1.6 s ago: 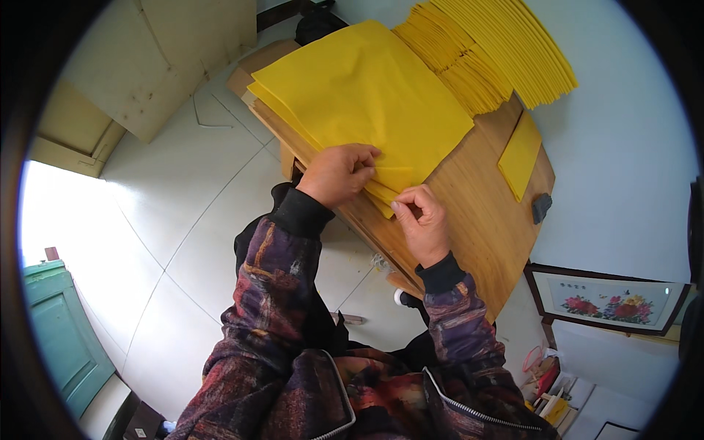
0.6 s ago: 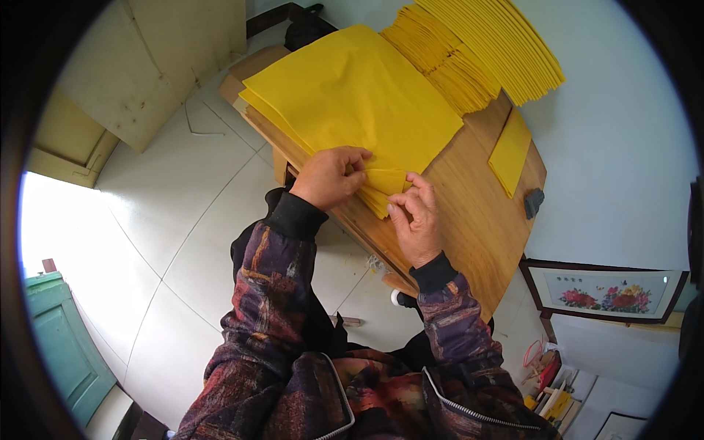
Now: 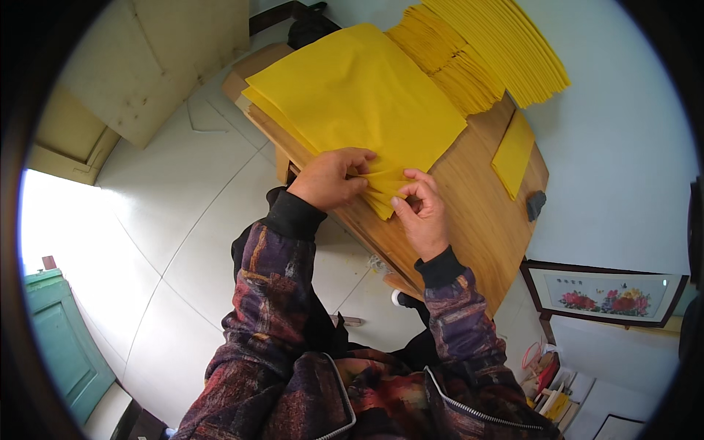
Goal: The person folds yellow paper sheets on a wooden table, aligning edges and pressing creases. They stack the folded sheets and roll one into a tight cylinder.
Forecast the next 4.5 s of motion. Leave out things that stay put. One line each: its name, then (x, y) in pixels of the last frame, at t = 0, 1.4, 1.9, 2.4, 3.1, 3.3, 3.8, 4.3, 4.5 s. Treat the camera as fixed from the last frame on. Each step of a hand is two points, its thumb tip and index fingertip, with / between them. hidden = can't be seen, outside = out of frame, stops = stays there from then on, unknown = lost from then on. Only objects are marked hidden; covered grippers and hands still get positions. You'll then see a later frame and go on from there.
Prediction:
left hand: (363, 181)/(371, 161) (363, 175)/(359, 176) (364, 175)/(365, 172) (365, 175)/(363, 175) (363, 179)/(360, 175) (362, 183)/(361, 173) (363, 175)/(364, 171) (363, 174)/(365, 169) (361, 183)/(369, 165)
right hand: (393, 202)/(399, 196) (397, 206)/(406, 183) (397, 195)/(401, 195) (390, 224)/(399, 211) (405, 182)/(411, 186) (408, 182)/(413, 181) (390, 215)/(393, 205) (395, 205)/(399, 205) (395, 203)/(399, 203)

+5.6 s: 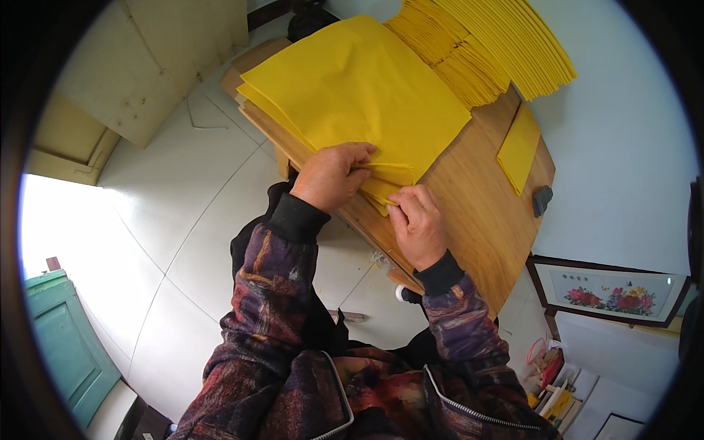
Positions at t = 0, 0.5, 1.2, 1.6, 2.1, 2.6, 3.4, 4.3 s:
right hand: (391, 208)/(395, 200) (397, 201)/(399, 201) (392, 205)/(396, 201) (391, 207)/(394, 206) (391, 199)/(398, 201) (401, 183)/(409, 183) (385, 205)/(393, 205) (533, 204)/(535, 206)

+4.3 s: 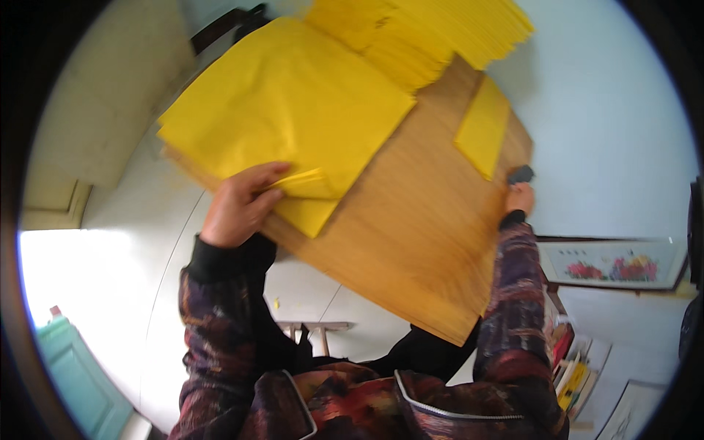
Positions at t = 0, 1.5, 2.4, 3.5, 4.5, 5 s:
thin stack of large yellow paper sheets: (284, 108) (267, 111) stops
left hand: (276, 190)/(287, 166) (292, 189)/(291, 179) stops
right hand: (513, 185)/(515, 186) (329, 209)/(333, 208) (335, 204)/(341, 193) (327, 197)/(333, 196) (327, 215)/(331, 217) (329, 191)/(335, 191)

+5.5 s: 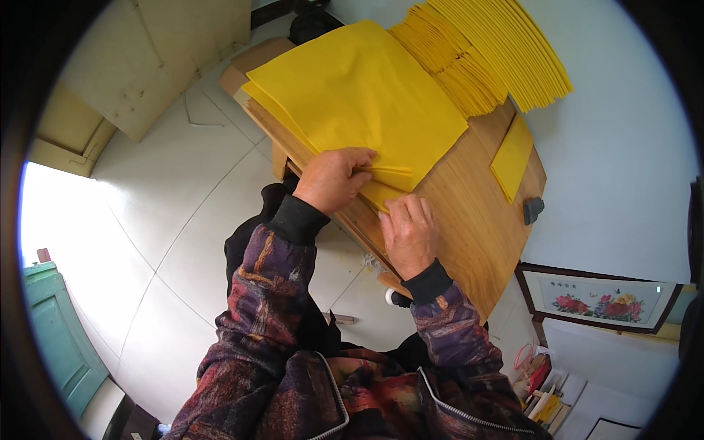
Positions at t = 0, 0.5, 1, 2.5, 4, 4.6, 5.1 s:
thin stack of large yellow paper sheets: (359, 101) (357, 102) (357, 101) (356, 101) (372, 98) (373, 104) (362, 100)
left hand: (364, 175)/(365, 166) (365, 176)/(371, 161) (365, 178)/(366, 167) (364, 181)/(366, 173) (351, 176)/(359, 158) (342, 176)/(353, 158) (361, 173)/(363, 165)
right hand: (382, 216)/(389, 208) (391, 204)/(395, 205) (400, 182)/(406, 184) (398, 187)/(406, 188) (459, 219)/(460, 221) (524, 217)/(524, 218) (477, 225)/(479, 224)

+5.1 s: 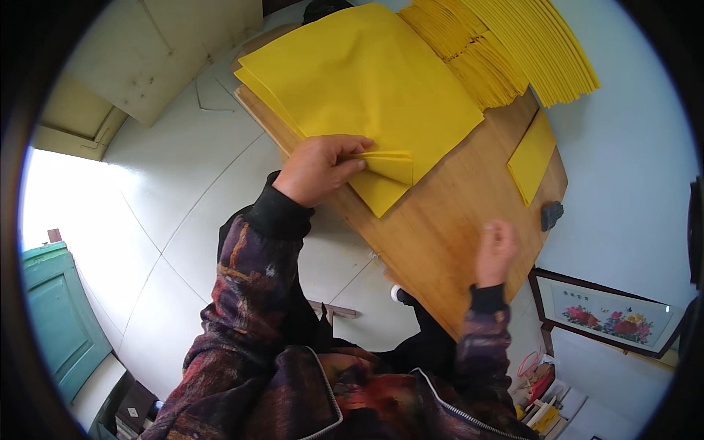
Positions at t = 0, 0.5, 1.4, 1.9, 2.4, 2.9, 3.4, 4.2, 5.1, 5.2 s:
thin stack of large yellow paper sheets: (362, 85) (355, 87) (354, 87) (357, 86) (356, 87) (354, 85) (359, 85) (355, 85) (375, 79) (381, 77)
right hand: (488, 228)/(491, 226) (388, 208)/(392, 201) (410, 170)/(417, 172) (386, 211)/(391, 206) (392, 201)/(397, 204) (405, 175)/(411, 176) (386, 212)/(390, 203) (395, 193)/(401, 199) (403, 179)/(407, 166) (403, 172)/(407, 159)

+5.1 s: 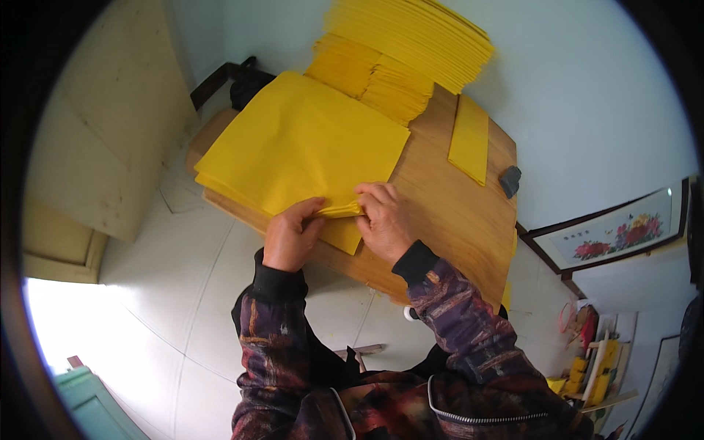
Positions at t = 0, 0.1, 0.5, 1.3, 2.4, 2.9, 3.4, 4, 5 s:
thin stack of large yellow paper sheets: (306, 144) (309, 141) (332, 144) (448, 239) (429, 234) (434, 237) (455, 242) (450, 244) (447, 247)
left hand: (319, 220)/(319, 202) (320, 217)/(316, 199) (342, 242)/(338, 219) (349, 252)/(346, 231) (381, 171)/(365, 156) (390, 176)/(375, 155) (405, 316)/(422, 293) (400, 297)/(413, 285) (418, 305)/(417, 287)
right hand: (362, 215)/(360, 203) (359, 210)/(358, 198) (359, 197)/(362, 187) (480, 294)/(484, 288) (489, 230)/(492, 219) (491, 231)/(494, 220) (490, 296)/(496, 284) (445, 318)/(453, 301) (446, 299)/(441, 297)

